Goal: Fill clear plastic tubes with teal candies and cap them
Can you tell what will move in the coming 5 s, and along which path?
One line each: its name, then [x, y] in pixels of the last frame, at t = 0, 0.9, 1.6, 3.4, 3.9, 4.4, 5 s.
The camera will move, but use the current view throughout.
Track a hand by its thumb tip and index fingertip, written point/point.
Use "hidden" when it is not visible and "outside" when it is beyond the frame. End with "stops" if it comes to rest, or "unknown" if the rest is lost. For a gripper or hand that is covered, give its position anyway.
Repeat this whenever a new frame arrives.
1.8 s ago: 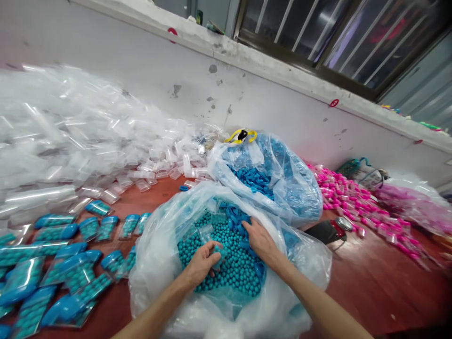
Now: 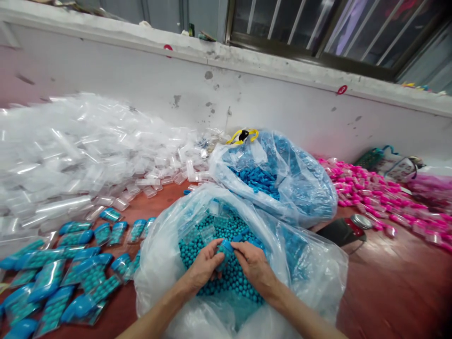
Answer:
clear tube of teal candies: [222, 260] [220, 264] [220, 262] [117, 242] stops
blue tube cap: [226, 247] [227, 254] [222, 249] [108, 246] stops
right hand: [236, 252]/[227, 247] [237, 256]/[236, 244] [215, 293]/[224, 240] [202, 236]/[202, 237] unknown

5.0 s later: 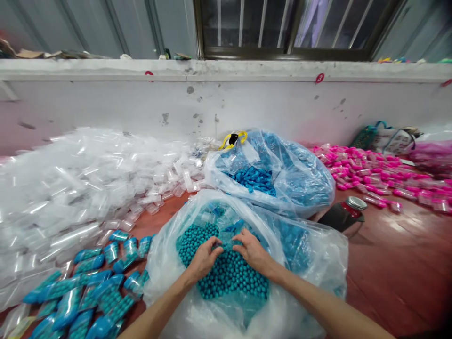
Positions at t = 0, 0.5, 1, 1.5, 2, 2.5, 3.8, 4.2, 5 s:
clear tube of teal candies: [225, 242] [224, 256] [224, 254] [224, 260] [217, 260] [218, 248] [215, 255] [211, 255] [215, 255]
left hand: [222, 248]/[224, 248] [224, 265]/[225, 251] [220, 273]/[225, 254] [222, 274]/[222, 260] [221, 270]/[220, 255] [225, 255]/[221, 247] [210, 264]/[215, 247] [210, 273]/[215, 261] [218, 264]/[214, 248]
right hand: [236, 245]/[232, 242] [232, 260]/[227, 263] [228, 249]/[223, 246] [227, 248]/[218, 247] [200, 228]/[195, 227] [226, 249]/[219, 241] [227, 255]/[227, 255] [216, 238]/[208, 236] [220, 246]/[212, 246]

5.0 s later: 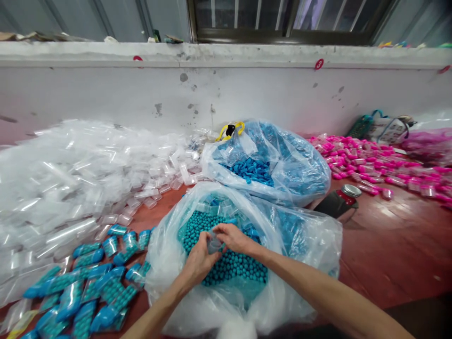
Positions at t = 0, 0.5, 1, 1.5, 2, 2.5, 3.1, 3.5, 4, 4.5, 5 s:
clear tube of teal candies: [215, 244] [217, 255] [216, 256] [220, 252] [198, 235] [201, 238] [205, 241] [203, 237] [207, 229] [210, 229] [217, 234]
left hand: [218, 252]/[213, 238] [218, 269]/[220, 251] [218, 274]/[218, 252] [218, 268]/[217, 235] [210, 240]/[192, 221] unknown
right hand: [219, 236]/[211, 236] [230, 235]/[225, 239] [221, 234]/[214, 234] [222, 237]/[213, 239] [207, 245]/[203, 248] [206, 234]/[207, 234] [231, 215]/[230, 214] [218, 207]/[214, 214] [206, 217]/[203, 212] [224, 255]/[219, 243] [216, 213]/[212, 214]

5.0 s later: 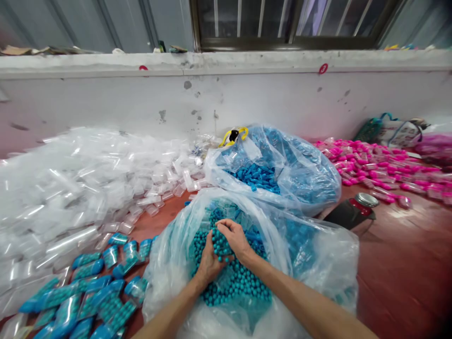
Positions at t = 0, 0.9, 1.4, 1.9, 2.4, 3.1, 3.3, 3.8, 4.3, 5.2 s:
clear tube of teal candies: [220, 245] [211, 250] [209, 251] [209, 249] [211, 261] [219, 264] [219, 265] [222, 264] [225, 268] [224, 268]
left hand: [229, 253]/[216, 228] [211, 256]/[207, 245] [212, 252]/[205, 242] [211, 249]/[208, 249] [214, 250]/[214, 247] [222, 262]/[224, 253] [224, 262]/[224, 255] [227, 264]/[224, 243] [228, 260]/[226, 251] [228, 256]/[226, 248]
right hand: [220, 222]/[215, 223] [251, 241]/[248, 242] [230, 277]/[226, 274] [242, 244]/[239, 241] [244, 248]/[238, 248] [228, 260]/[223, 256] [226, 256]/[221, 254] [230, 253]/[223, 253] [232, 261]/[226, 266] [235, 253]/[229, 236]

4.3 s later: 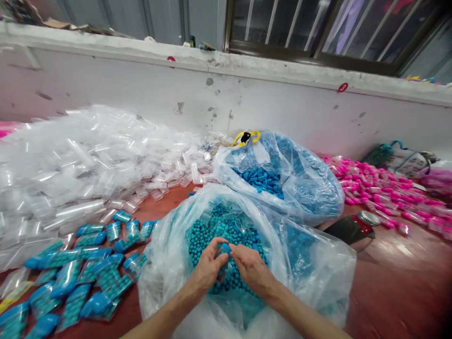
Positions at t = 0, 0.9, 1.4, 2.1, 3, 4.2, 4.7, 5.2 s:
clear tube of teal candies: [222, 261] [223, 260] [226, 262] [138, 230] [142, 244] stops
blue tube cap: [225, 249] [225, 246] [225, 246] [147, 220] [138, 249] stops
clear tube of teal candies: hidden hidden hidden hidden [223, 246] [223, 252] [226, 254] [226, 259]
right hand: [232, 254]/[226, 258] [237, 246]/[232, 230] [220, 282]/[224, 237] [239, 256]/[233, 249] [239, 236]/[242, 235] [233, 242]/[225, 239] [234, 239]/[238, 244] [232, 238]/[237, 246]

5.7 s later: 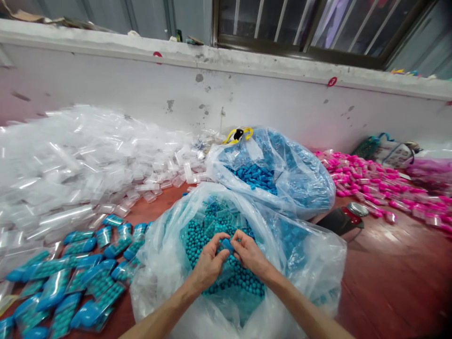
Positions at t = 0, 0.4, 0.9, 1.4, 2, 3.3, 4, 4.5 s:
clear tube of teal candies: [224, 257] [222, 258] [222, 259] [222, 264] [218, 264] [122, 239] [110, 241] [110, 241]
blue tube cap: [227, 245] [225, 244] [225, 246] [225, 252] [221, 250] [131, 228] [119, 233] [119, 233]
clear plastic tube: hidden hidden hidden hidden hidden hidden [220, 268] [231, 252]
left hand: [230, 250]/[230, 240] [227, 251]/[227, 235] [229, 254]/[228, 238] [229, 256]/[227, 245] [226, 253]/[223, 245] [134, 233]/[132, 217] [220, 269]/[219, 270] [233, 255]/[232, 255]
right hand: [229, 239]/[235, 247] [228, 247]/[232, 249] [231, 246]/[230, 249] [230, 252]/[233, 256] [234, 245]/[230, 241] [238, 259]/[233, 252] [246, 257]/[238, 250] [245, 241]/[244, 236]

